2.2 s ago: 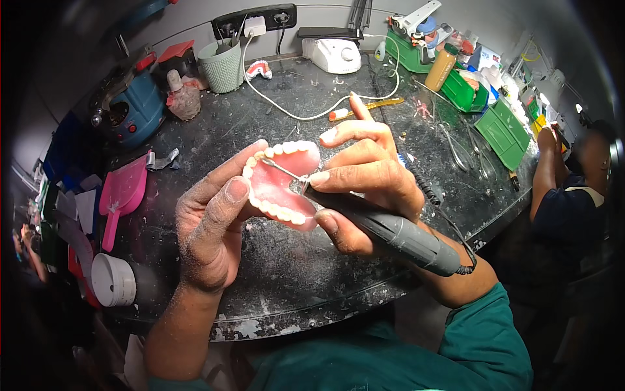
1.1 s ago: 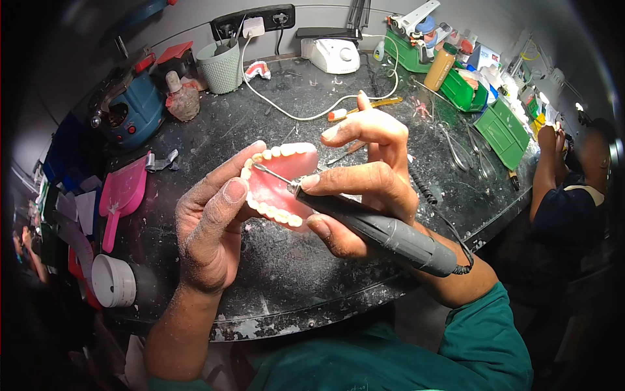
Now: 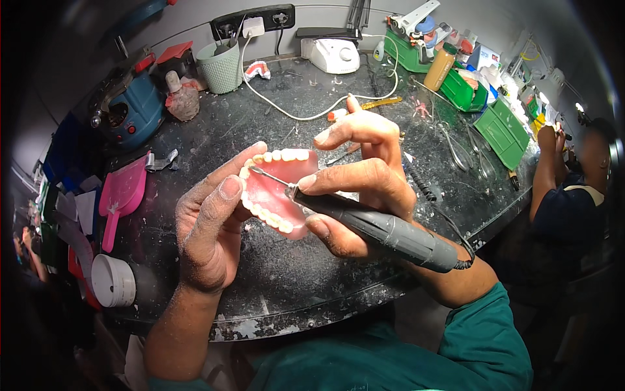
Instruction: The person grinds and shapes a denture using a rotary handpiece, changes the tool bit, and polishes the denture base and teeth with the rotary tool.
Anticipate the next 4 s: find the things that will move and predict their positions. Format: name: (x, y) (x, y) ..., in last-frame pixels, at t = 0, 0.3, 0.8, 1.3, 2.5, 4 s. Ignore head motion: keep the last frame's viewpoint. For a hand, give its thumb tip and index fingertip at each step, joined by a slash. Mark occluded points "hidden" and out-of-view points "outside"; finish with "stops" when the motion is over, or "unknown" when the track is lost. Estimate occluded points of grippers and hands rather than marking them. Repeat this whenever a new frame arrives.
pink denture with white teeth: (276, 189) (276, 190) (274, 187) (267, 185) (262, 178) (262, 178)
left hand: (225, 178)/(249, 144) (216, 177)/(253, 148) (225, 174)/(252, 142) (215, 169)/(256, 142) (209, 161)/(247, 140) (211, 161)/(249, 137)
right hand: (309, 226)/(310, 180) (307, 230)/(305, 197) (303, 220)/(309, 176) (299, 223)/(301, 185) (298, 224)/(297, 194) (293, 221)/(296, 182)

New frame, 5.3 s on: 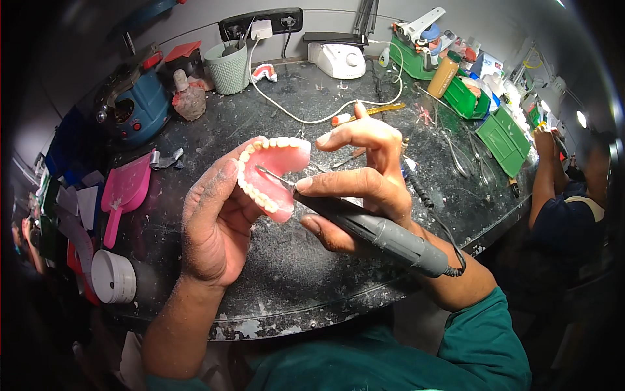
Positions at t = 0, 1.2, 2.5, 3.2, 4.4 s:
pink denture with white teeth: (270, 175) (262, 184) (259, 182) stops
dark gray rotary handpiece: (372, 230) (374, 227) (374, 221) (378, 219) (379, 207)
right hand: (304, 222)/(308, 182) (302, 235)/(301, 194) (303, 233)/(300, 194) (310, 236)/(303, 199) (318, 229)/(307, 198)

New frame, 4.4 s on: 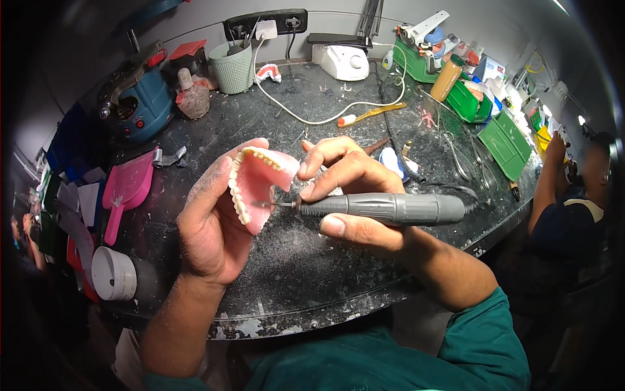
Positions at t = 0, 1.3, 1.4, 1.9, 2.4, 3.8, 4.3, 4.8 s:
pink denture with white teeth: (259, 184) (260, 179) (259, 180) (258, 183) (258, 185) (272, 184) stops
dark gray rotary handpiece: (382, 208) (379, 217) (381, 213) (379, 210) (380, 204) (373, 232) (378, 226) (378, 232)
left hand: (215, 160)/(254, 140) (212, 162)/(254, 142) (213, 162)/(254, 142) (215, 161)/(255, 141) (217, 162)/(259, 143) (226, 168)/(263, 141) stops
right hand: (321, 230)/(310, 199) (310, 228)/(309, 192) (313, 226)/(310, 190) (316, 229)/(309, 194) (326, 232)/(312, 198) (302, 237)/(303, 198) (306, 239)/(305, 198) (304, 234)/(305, 198)

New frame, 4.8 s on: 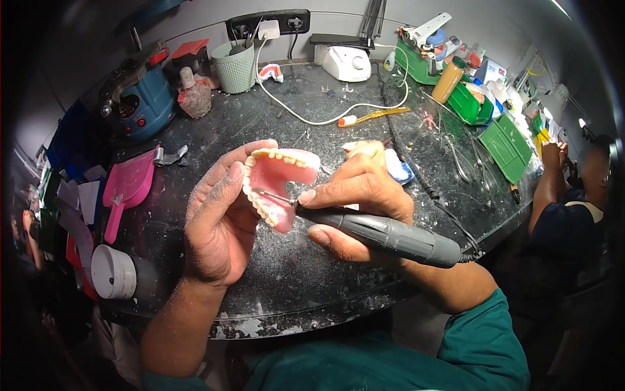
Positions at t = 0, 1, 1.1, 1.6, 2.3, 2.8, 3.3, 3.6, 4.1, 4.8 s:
right hand: (306, 234)/(308, 198) (309, 238)/(309, 202) (309, 240)/(308, 203) (311, 239)/(308, 204) (313, 238)/(313, 203) (313, 237)/(310, 205) stops

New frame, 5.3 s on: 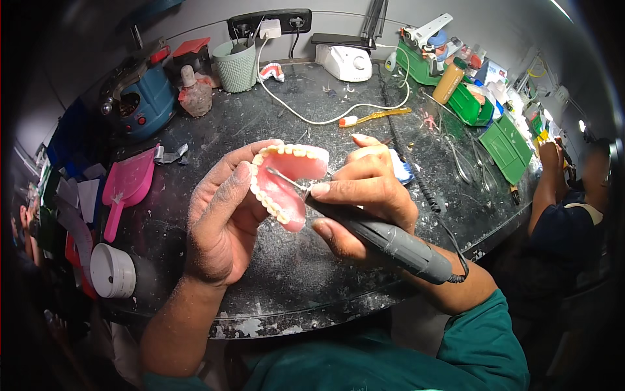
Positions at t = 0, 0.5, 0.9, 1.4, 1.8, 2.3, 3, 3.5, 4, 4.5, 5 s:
pink denture with white teeth: (284, 181) (285, 180) (285, 180) (292, 178) (292, 182) (289, 180) (276, 178) (268, 176) (265, 180) (267, 179) (274, 178)
dark gray rotary handpiece: (381, 237) (386, 230) (386, 226) (386, 223) (386, 220) (386, 218) (386, 218) (377, 229) (377, 223) (382, 219) (390, 193)
right hand: (307, 226)/(316, 193) (315, 219)/(323, 188) (314, 216)/(324, 184) (314, 213)/(324, 180) (314, 213)/(321, 181) (314, 215)/(319, 181) (312, 206)/(318, 176) (308, 218)/(308, 192) (307, 227)/(306, 196) (314, 232)/(308, 197) (307, 184)/(313, 140)

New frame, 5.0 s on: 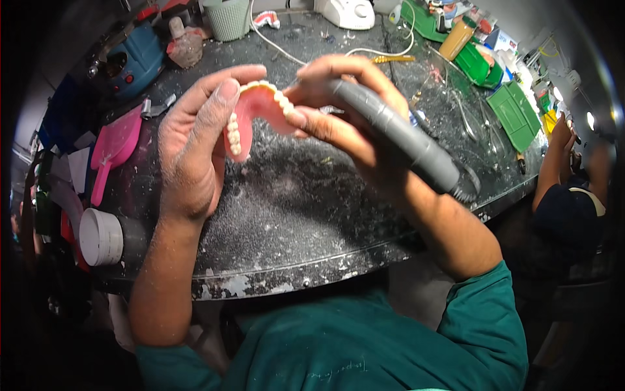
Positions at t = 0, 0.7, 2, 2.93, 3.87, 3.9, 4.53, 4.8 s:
pink denture with white teeth: (259, 111) (281, 69) (282, 63) (288, 56) (278, 72) (279, 70) (286, 68) (277, 81)
dark gray rotary handpiece: (394, 130) (414, 120) (410, 114) (414, 114) (414, 130) (413, 127) (406, 101) (394, 98)
left hand: (221, 85)/(251, 69) (247, 99)/(251, 78) (250, 103)/(241, 67) (246, 118)/(234, 60) (248, 109)/(244, 70) (247, 109)/(244, 70) (252, 106)/(249, 66) (253, 99)/(251, 71)
right hand: (297, 116)/(305, 68) (315, 102)/(325, 45) (319, 91)/(337, 43) (329, 80)/(341, 38) (310, 107)/(331, 43) (313, 105)/(333, 43) (328, 80)/(331, 47) (331, 80)/(333, 38)

